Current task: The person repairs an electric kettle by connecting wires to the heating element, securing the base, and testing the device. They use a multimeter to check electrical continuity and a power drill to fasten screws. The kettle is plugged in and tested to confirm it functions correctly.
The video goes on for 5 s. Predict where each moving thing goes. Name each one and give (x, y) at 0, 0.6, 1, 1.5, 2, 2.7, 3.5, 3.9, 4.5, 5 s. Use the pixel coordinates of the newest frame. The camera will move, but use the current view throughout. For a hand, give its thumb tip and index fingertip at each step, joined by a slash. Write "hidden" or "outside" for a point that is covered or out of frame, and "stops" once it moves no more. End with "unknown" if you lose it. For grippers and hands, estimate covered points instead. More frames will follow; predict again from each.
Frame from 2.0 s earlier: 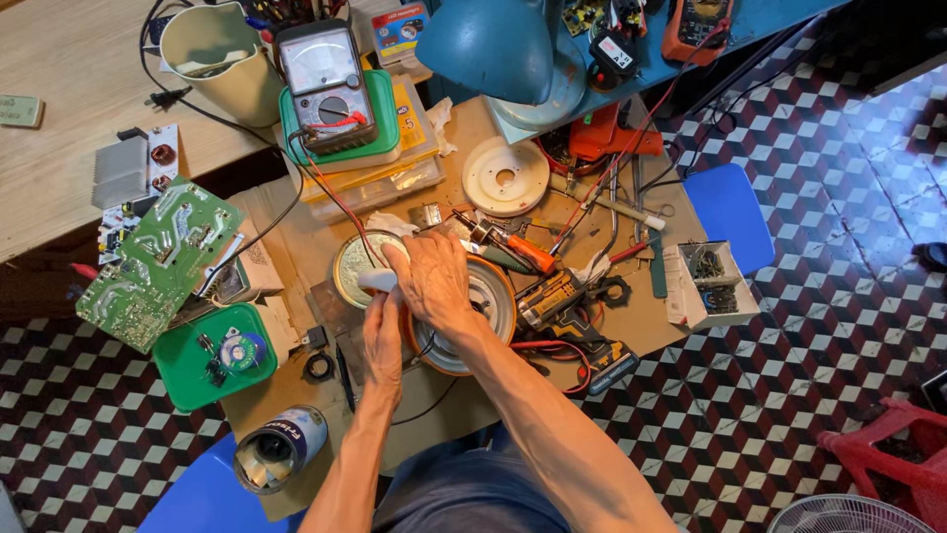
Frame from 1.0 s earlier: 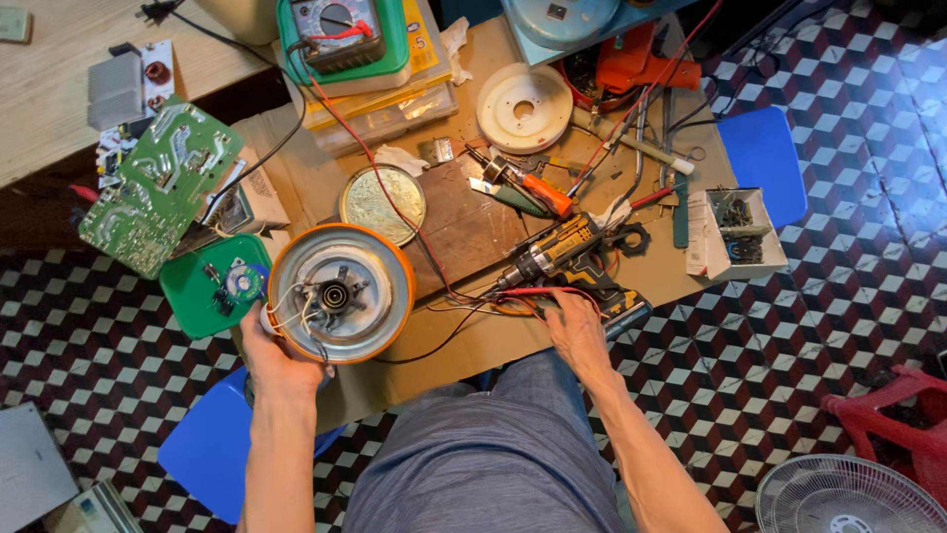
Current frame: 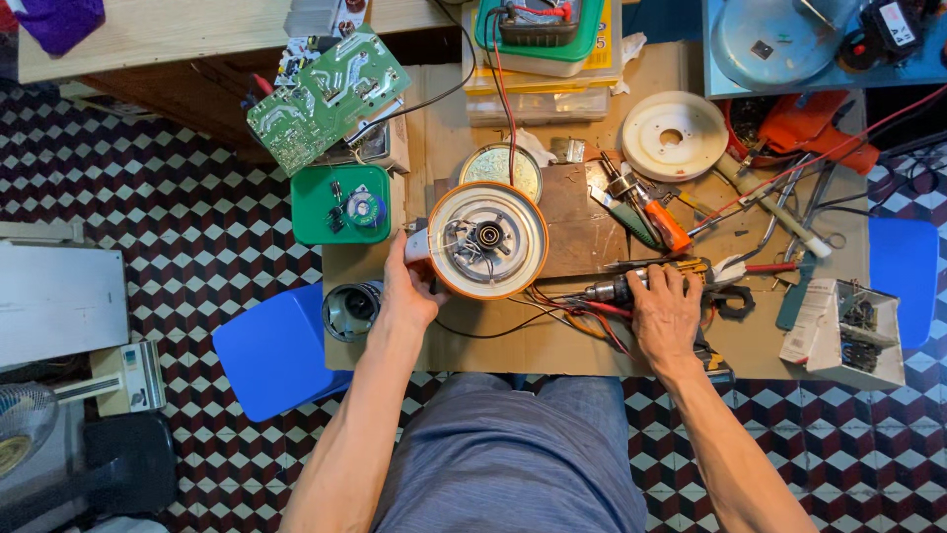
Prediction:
orange electric kettle: (485, 240) (512, 245) (513, 239) (505, 228) (505, 215) (514, 212) (524, 212) (546, 226) (597, 223) (600, 244)
yellow and black cordless drill: (678, 289) (701, 275) stops
small cardboard box of screws: (848, 333) (848, 333) (848, 333) (848, 333) (848, 333) (848, 333) (848, 333) (837, 318) (816, 309) (784, 237)
red and black multimeter leads: (559, 306) (559, 306) (559, 306) (559, 306) (559, 306) (579, 296) (593, 292) stops
left hand: (399, 233)/(423, 236) (430, 230)/(445, 233) (433, 228)/(441, 237) (439, 234)/(425, 251) (476, 220)/(446, 184) (487, 221)/(449, 207) (505, 226)/(458, 194) (495, 209)/(462, 195) (532, 202)/(510, 197) (530, 210)/(518, 210)
right hand: (644, 296)/(636, 270) (529, 289)/(553, 255) (560, 234)/(559, 223) (548, 221)/(543, 214) (693, 224)/(685, 221) (688, 338)/(685, 338) (754, 315)/(765, 311) (872, 349)/(866, 351) (838, 340)/(828, 345) (829, 262)/(822, 264)

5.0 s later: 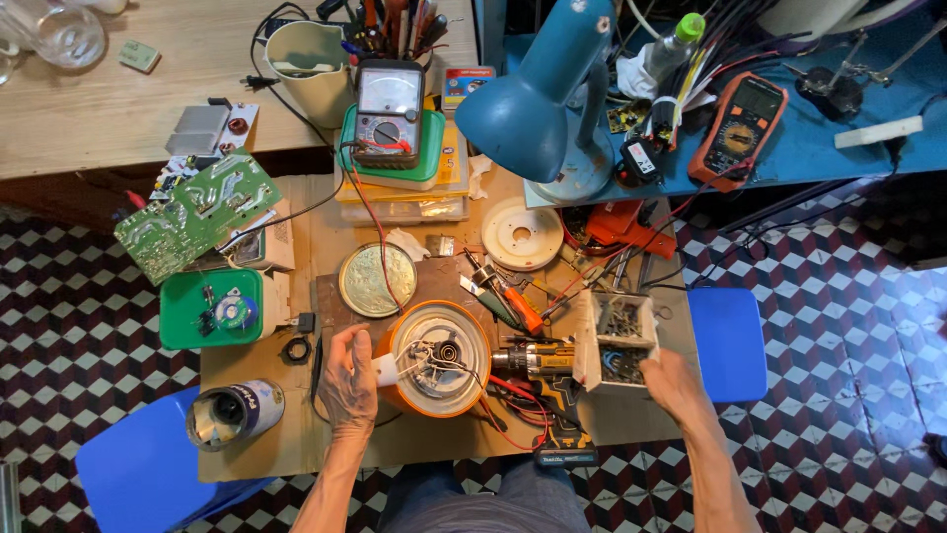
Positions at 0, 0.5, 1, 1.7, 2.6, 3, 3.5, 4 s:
orange electric kettle: (435, 360) (388, 381) (383, 424) (354, 426) stops
small cardboard box of screws: (617, 341) (485, 316) (335, 282) (340, 306) (249, 278) (306, 267) (288, 253) (278, 232)
left hand: (361, 335)/(363, 331) (300, 360)/(317, 354) (329, 394)/(337, 399) (340, 396)/(340, 405) (333, 390)/(336, 401) (328, 390)/(332, 401) stops
right hand: (648, 363)/(648, 364) (527, 318)/(535, 327) (383, 286)/(395, 293) (363, 277)/(366, 278) (304, 259)/(289, 253) (360, 291)/(371, 303) (347, 280)/(360, 295) (334, 256)/(345, 260)

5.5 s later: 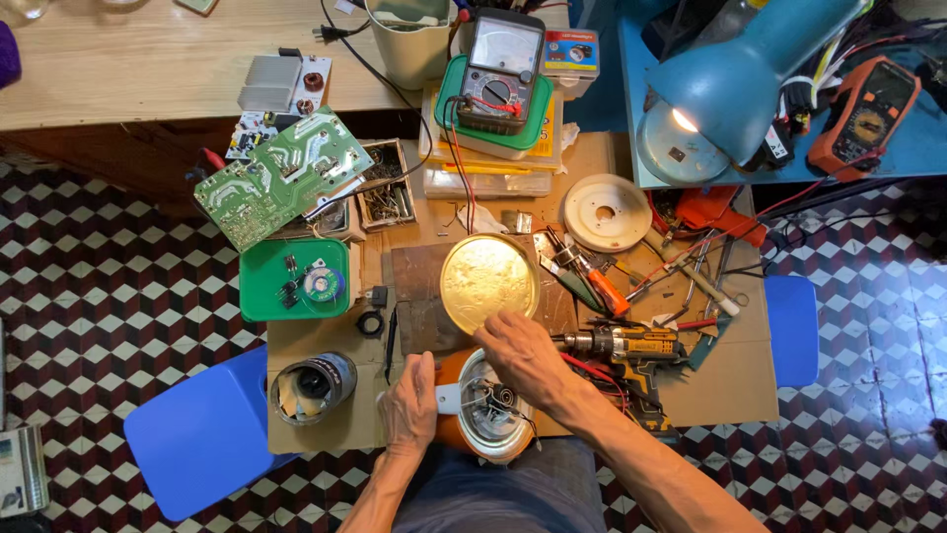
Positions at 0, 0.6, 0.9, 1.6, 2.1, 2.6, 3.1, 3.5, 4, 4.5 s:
orange electric kettle: (479, 406) (415, 416) (394, 431) (403, 439) (425, 421) (427, 404) (425, 397) (426, 398) (428, 394) (431, 407)
round gold tin lid: (490, 284) (509, 321) (450, 308) (429, 309) stops
crumpled white tissue: (479, 219) (479, 219) (479, 219) (479, 219) (479, 219) (466, 233) (540, 257) (511, 287) (493, 317) (475, 348)
red and black multimeter leads: (468, 200) (468, 200) (468, 200) (468, 200) (471, 277) (476, 289) stops
left hand: (425, 361)/(430, 370) (319, 409)/(331, 406) (289, 411)/(316, 416) (317, 423)/(339, 427) (355, 393)/(372, 404) (364, 372)/(374, 386) (364, 365)/(374, 381) (368, 365)/(376, 383) (370, 361)/(378, 379) (370, 371)/(380, 390)
right hand: (498, 355)/(484, 337) (517, 383)/(506, 365) (455, 368)/(449, 354) (509, 270)/(511, 265) (486, 288)/(486, 285) (480, 249)/(486, 235) (561, 267)/(552, 262) (506, 269)/(515, 264) (493, 260)/(495, 256) (459, 329)/(467, 334)

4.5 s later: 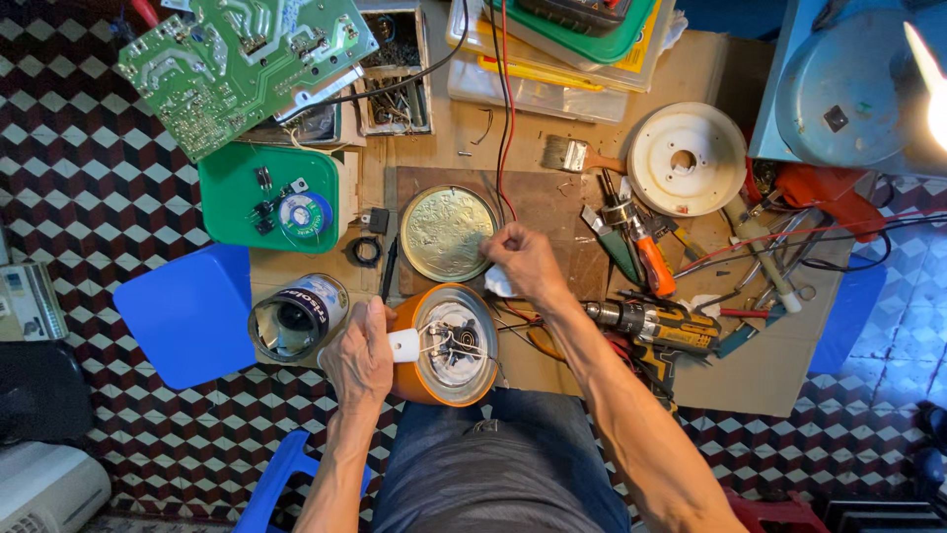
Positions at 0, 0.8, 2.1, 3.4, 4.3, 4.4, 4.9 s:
crumpled white tissue: (500, 281) (617, 347) hidden hidden (598, 205) (606, 199) (543, 316)
metal tool with ring collar: (617, 212) (617, 212) (633, 200) (730, 152) (737, 136) stops
orange-handled screwdriver: (653, 265) (653, 265) (691, 243) (697, 262) stops
left hand: (375, 304)/(388, 318) (356, 317)/(378, 326) (353, 307)/(376, 319) (357, 299)/(378, 310) (354, 310)/(377, 321) (352, 313)/(375, 322) (330, 339)/(358, 340)
right hand: (483, 246)/(492, 252) (617, 304)/(621, 300) (678, 253)/(706, 249) (734, 187)/(751, 197) (594, 155)/(603, 142) (599, 147)/(614, 132) (524, 272)/(532, 268)

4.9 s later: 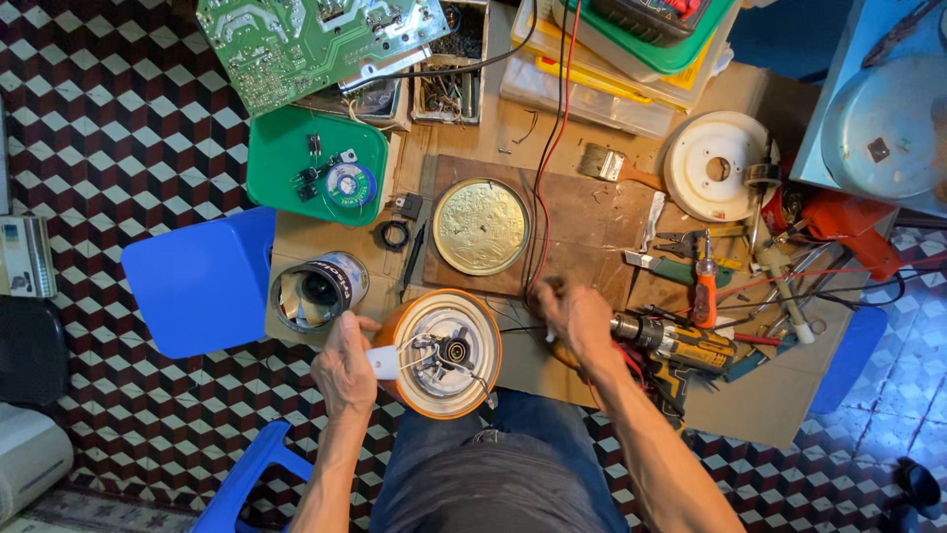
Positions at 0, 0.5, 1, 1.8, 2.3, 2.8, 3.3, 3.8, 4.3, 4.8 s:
orange electric kettle: (440, 354) (434, 384) (435, 384) (444, 388) (432, 383) (432, 386) (451, 367) (484, 330) (433, 321) (550, 280)
round gold tin lid: (481, 227) (481, 227) (499, 235) (525, 233) (661, 227) (546, 223) (464, 172) (459, 153) stops
crumpled white tissue: (552, 332) (553, 307) (532, 290) (557, 290) (671, 292) (576, 283) (513, 235) (597, 258) (571, 288) (795, 229)
red and black multimeter leads: (542, 222) (542, 222) (542, 222) (542, 222) (542, 222) (542, 222) (542, 222) (542, 222) (593, 249) (842, 154)
left hand: (348, 321)/(372, 328) (330, 356)/(362, 364) (328, 363)/(361, 369) (344, 356)/(376, 363) (326, 362)/(359, 366) (325, 367)/(359, 371) (338, 346)/(375, 351) (361, 303)/(396, 308) (295, 305)/(344, 311) (424, 232)/(457, 246)
right hand: (540, 286)/(547, 284) (549, 266)/(564, 264) (541, 259)/(543, 267) (565, 259)/(564, 271) (689, 265)/(683, 283) (587, 253)/(585, 265) (508, 204)/(511, 225) (608, 278)/(607, 271) (596, 280)/(599, 283) (900, 216)/(886, 242)

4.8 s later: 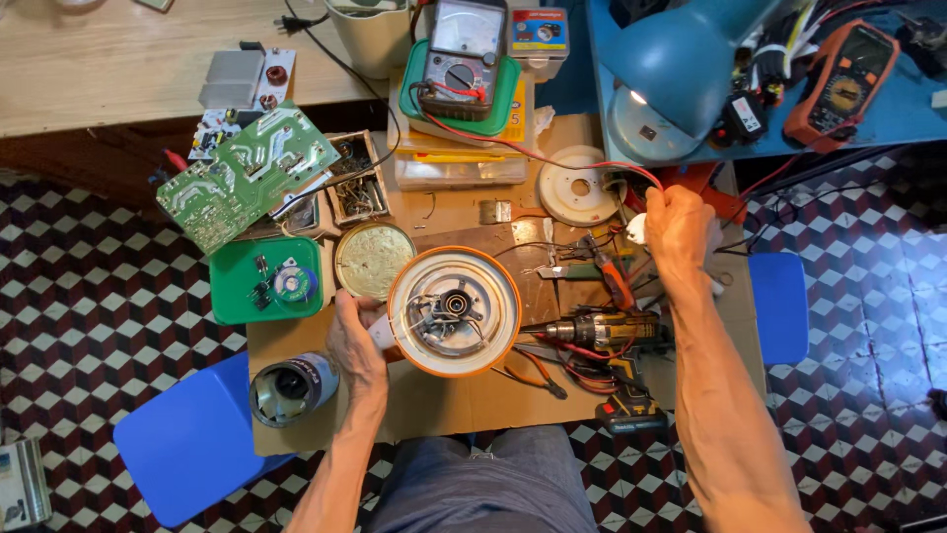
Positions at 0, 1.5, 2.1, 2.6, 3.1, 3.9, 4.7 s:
orange electric kettle: (451, 311) (411, 304) (474, 284) (494, 272) (512, 267) (520, 266) (528, 269)
yellow and black cordless drill: (621, 336) (621, 336) (621, 336) (621, 336) (626, 330) (915, 403) (719, 405)
crumpled white tissue: (638, 228) (484, 199) stops
red and black multimeter leads: (607, 166) (558, 186) stops
orange-handled screwdriver: (614, 281) (591, 269) (613, 278) stops
left hand: (339, 301)/(374, 311) (305, 323)/(340, 323) (454, 259)/(448, 264) (518, 269)/(511, 240) (531, 286)/(522, 249) (541, 276)/(533, 239) (560, 282)/(553, 254)
right hand: (651, 187)/(661, 206) (574, 304)/(584, 302) (604, 364)/(614, 346) (623, 369)/(637, 350) (604, 365)/(622, 355) (791, 408)/(795, 387) (641, 391)/(649, 369)

